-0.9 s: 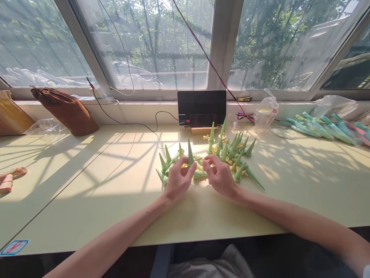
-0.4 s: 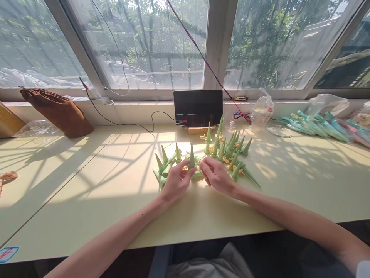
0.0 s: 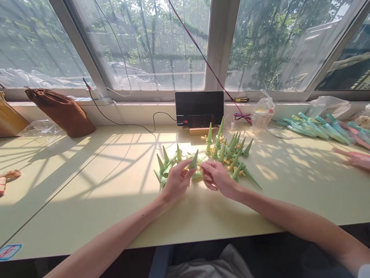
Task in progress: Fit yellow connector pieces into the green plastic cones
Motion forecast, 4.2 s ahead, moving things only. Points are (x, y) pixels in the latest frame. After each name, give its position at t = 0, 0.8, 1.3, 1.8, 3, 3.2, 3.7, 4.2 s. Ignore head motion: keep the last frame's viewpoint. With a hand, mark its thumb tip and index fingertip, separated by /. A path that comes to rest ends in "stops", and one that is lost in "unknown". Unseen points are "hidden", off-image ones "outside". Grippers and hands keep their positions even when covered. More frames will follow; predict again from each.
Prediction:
left hand: (197, 170)/(198, 164) (198, 167)/(196, 173) (198, 169)/(198, 163) (198, 169)/(200, 164) (197, 167)/(199, 172) (197, 167)/(198, 175) stops

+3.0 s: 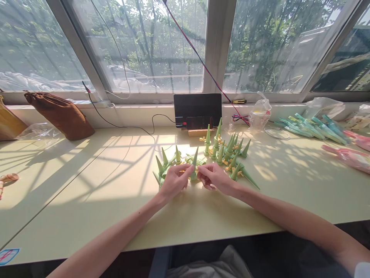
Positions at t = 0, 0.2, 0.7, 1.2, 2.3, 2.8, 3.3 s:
left hand: (196, 168)/(198, 173) (196, 168)/(196, 176) (195, 168)/(195, 177) (195, 167)/(196, 175) (197, 170)/(196, 164) stops

